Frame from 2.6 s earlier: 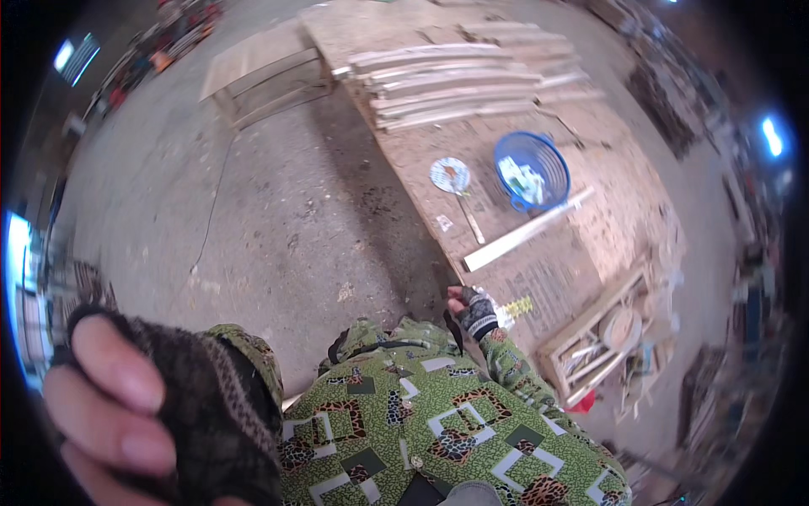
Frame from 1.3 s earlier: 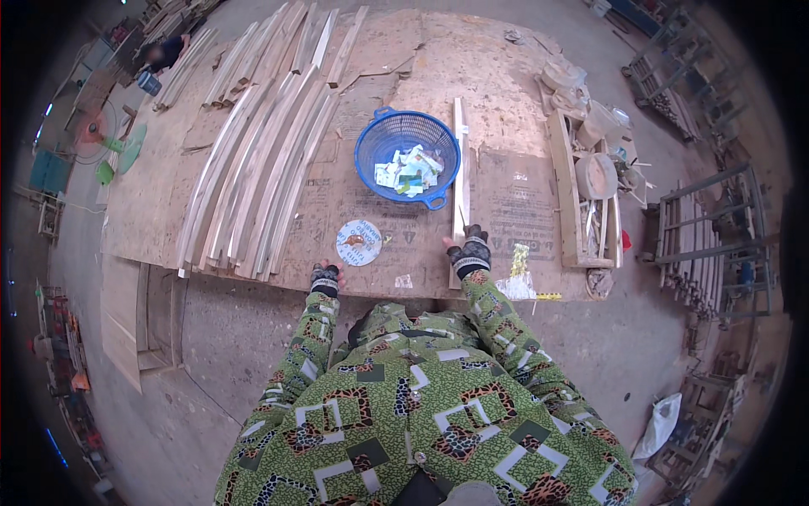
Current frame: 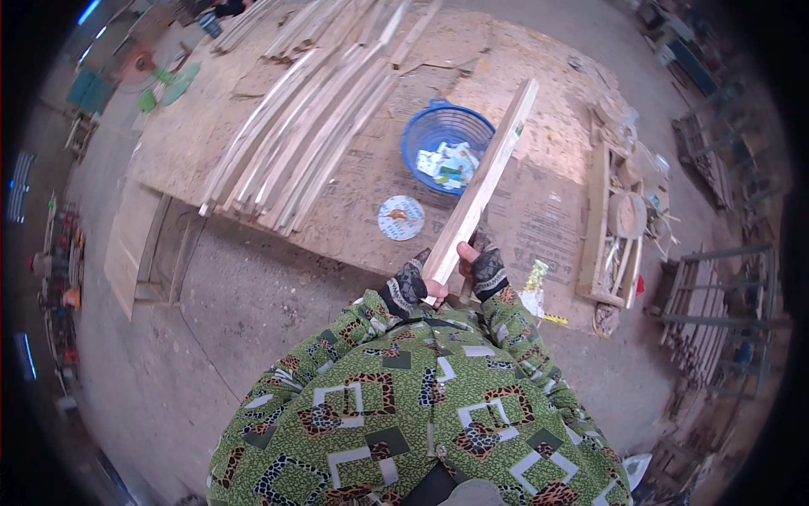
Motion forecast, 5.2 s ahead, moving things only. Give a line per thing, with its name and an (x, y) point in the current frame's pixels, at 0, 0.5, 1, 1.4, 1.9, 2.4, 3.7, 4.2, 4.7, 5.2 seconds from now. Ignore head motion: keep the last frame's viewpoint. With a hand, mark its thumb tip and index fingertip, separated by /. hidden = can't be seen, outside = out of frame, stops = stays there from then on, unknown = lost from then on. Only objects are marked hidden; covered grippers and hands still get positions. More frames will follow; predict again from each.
pale wooden slat with green mark: (484, 186) (236, 267) (220, 295) (203, 293) (217, 282) (253, 267) (142, 319) (139, 323) (146, 316) (156, 314)
putty knife with wooden handle: (471, 259) (337, 272) (341, 266) (338, 259) (359, 288) (377, 281) (109, 352) (125, 341) (138, 347) (129, 345)
round printed lid with brown filler: (401, 218) (401, 218) (401, 218) (397, 218) (419, 242) stops
left hand: (443, 290)/(452, 259) (369, 312)/(368, 289) (337, 309)/(349, 303) (322, 306)/(331, 294) (317, 311)/(324, 289) (317, 313)/(327, 296) (328, 322)/(336, 286) stops
right hand: (461, 245)/(460, 236) (431, 244)/(431, 237) (424, 233)/(424, 225) (418, 226)/(420, 228) (450, 258)/(453, 246) (447, 255)/(452, 253) (368, 265)/(360, 251) (377, 252)/(363, 238) (376, 279)/(360, 268) (373, 265)/(360, 253)

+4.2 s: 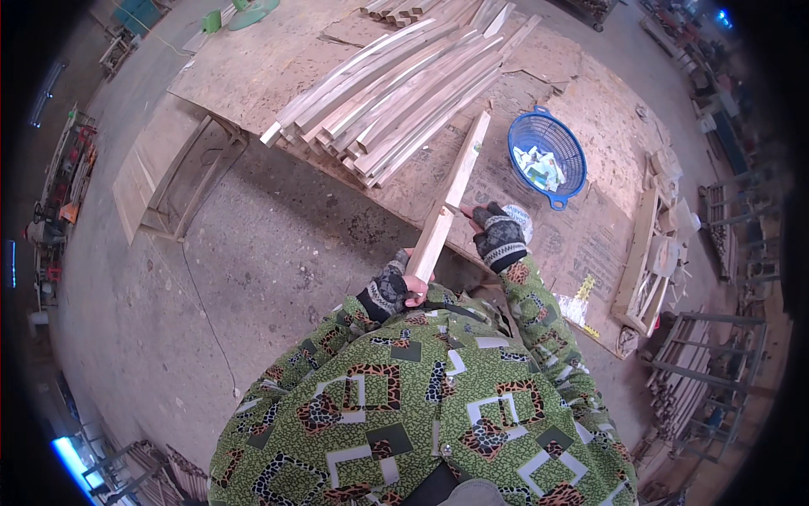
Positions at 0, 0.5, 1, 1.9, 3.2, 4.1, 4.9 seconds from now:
putty knife with wooden handle: (469, 215) (460, 247) (464, 228) (465, 234) (470, 220) (468, 249) (462, 250)
right hand: (478, 227)/(468, 210) (474, 253)/(462, 238) (475, 239)/(466, 223) (477, 245)/(467, 228) (485, 232)/(476, 220) (479, 246)/(471, 239) (472, 266)/(465, 247)

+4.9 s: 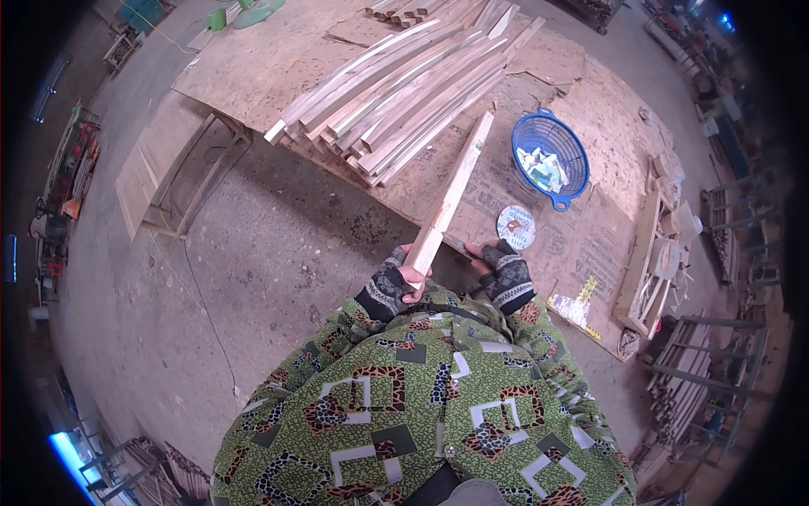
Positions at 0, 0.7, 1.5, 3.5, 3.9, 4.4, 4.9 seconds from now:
putty knife with wooden handle: (466, 249) (467, 233) (471, 246) (496, 234) (516, 247) (504, 244) (513, 245)
right hand: (476, 265)/(469, 246) (473, 246)/(469, 229) (490, 268)/(475, 242) (504, 248)/(500, 235) (518, 253)/(518, 245) (513, 245)/(515, 240) (511, 251)/(509, 240)

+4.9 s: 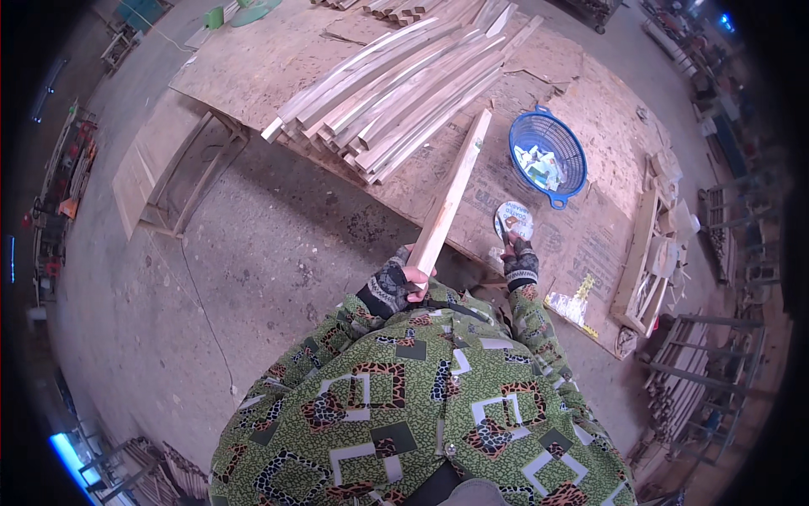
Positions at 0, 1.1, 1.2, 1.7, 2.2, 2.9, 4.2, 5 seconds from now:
putty knife with wooden handle: (508, 242) (454, 247) (452, 249) (461, 248) (459, 239) (475, 206) (448, 244) (467, 212)
left hand: (420, 278)/(426, 247) (416, 279)/(423, 247) (417, 278)/(422, 246) (422, 281)/(414, 243) (420, 283)/(411, 244) (419, 284)/(410, 244) (410, 274)/(421, 245) (408, 275)/(417, 243)
right hand: (507, 248)/(505, 236) (466, 261)/(459, 243) (465, 266)/(457, 248) (479, 269)/(470, 246) (486, 266)/(465, 238) (493, 222)/(481, 208) (461, 259)/(455, 240) (478, 228)/(474, 211)

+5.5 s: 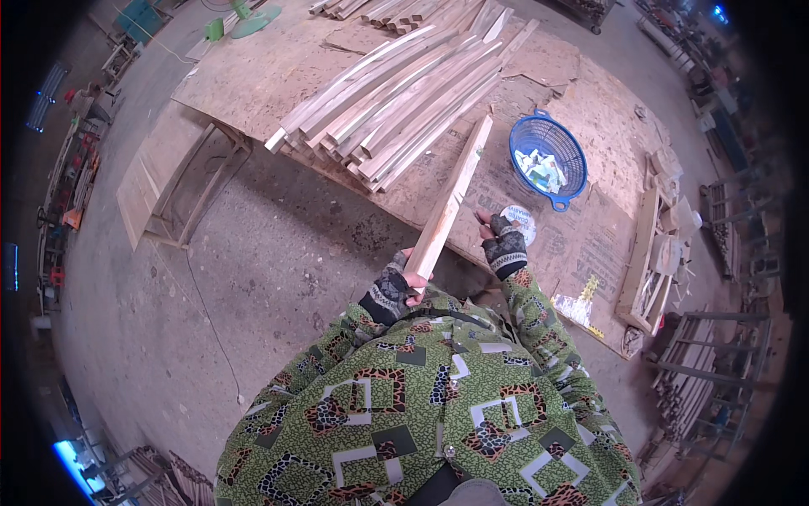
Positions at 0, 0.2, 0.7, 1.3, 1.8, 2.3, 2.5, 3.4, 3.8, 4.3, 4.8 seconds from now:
pale wooden slat with green mark: (454, 196) (451, 197) (454, 197) (452, 199) (445, 197) (448, 186) (459, 182) (442, 178) (442, 182) (484, 155) (465, 166)
putty knife with wooden handle: (482, 221) (468, 233) (460, 253) (483, 224) (484, 222) (536, 258) (537, 255) (548, 261) stops
small piece of sandpaper: hidden hidden hidden hidden hidden hidden hidden hidden (565, 161) (486, 200) (445, 242)
left hand: (420, 284)/(423, 248) (421, 284)/(421, 248) (421, 284)/(421, 249) (420, 288)/(415, 246) (413, 285)/(408, 246) (403, 267)/(410, 234) (413, 263)/(419, 234) (398, 271)/(393, 270) (384, 257)/(372, 252) (430, 214)/(429, 210) (430, 241)/(433, 236)
right hand: (483, 230)/(480, 215) (480, 243)/(475, 233) (473, 265)/(464, 255) (491, 230)/(487, 224) (496, 228)/(488, 222) (542, 265)/(539, 253) (542, 265)/(539, 253) (545, 170)/(545, 163) (565, 158)/(567, 157) (503, 196)/(501, 194) (459, 237)/(450, 233)

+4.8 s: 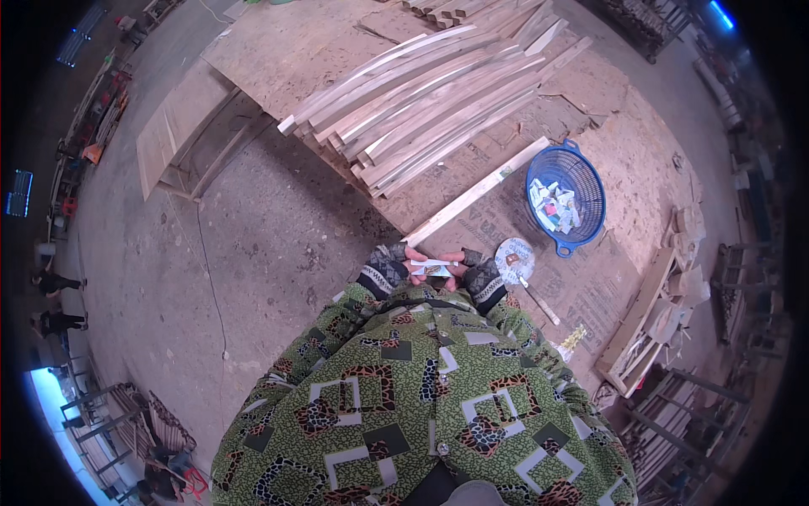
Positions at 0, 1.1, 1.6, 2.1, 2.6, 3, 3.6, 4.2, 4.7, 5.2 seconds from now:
small piece of sandpaper: (434, 267) (409, 264) (399, 260) (408, 254) (400, 248) (400, 245) (385, 230) (372, 229) (373, 247) (398, 245)
left hand: (419, 263)/(423, 258) (394, 260)/(396, 256) (393, 261)/(395, 248) (401, 256)/(409, 251) (389, 241)/(389, 238) (395, 242)/(391, 239) (374, 238)/(375, 222) (373, 235)/(377, 223) (361, 239)/(365, 229) (389, 235)/(388, 230)
right hand: (449, 266)/(442, 259) (426, 262)/(413, 255) (414, 260)/(410, 254) (413, 257)/(420, 256) (412, 244)/(417, 245) (406, 244)/(412, 246) (382, 242)/(391, 241) (367, 237)/(377, 235) (380, 233)/(381, 230) (400, 229)/(405, 232)

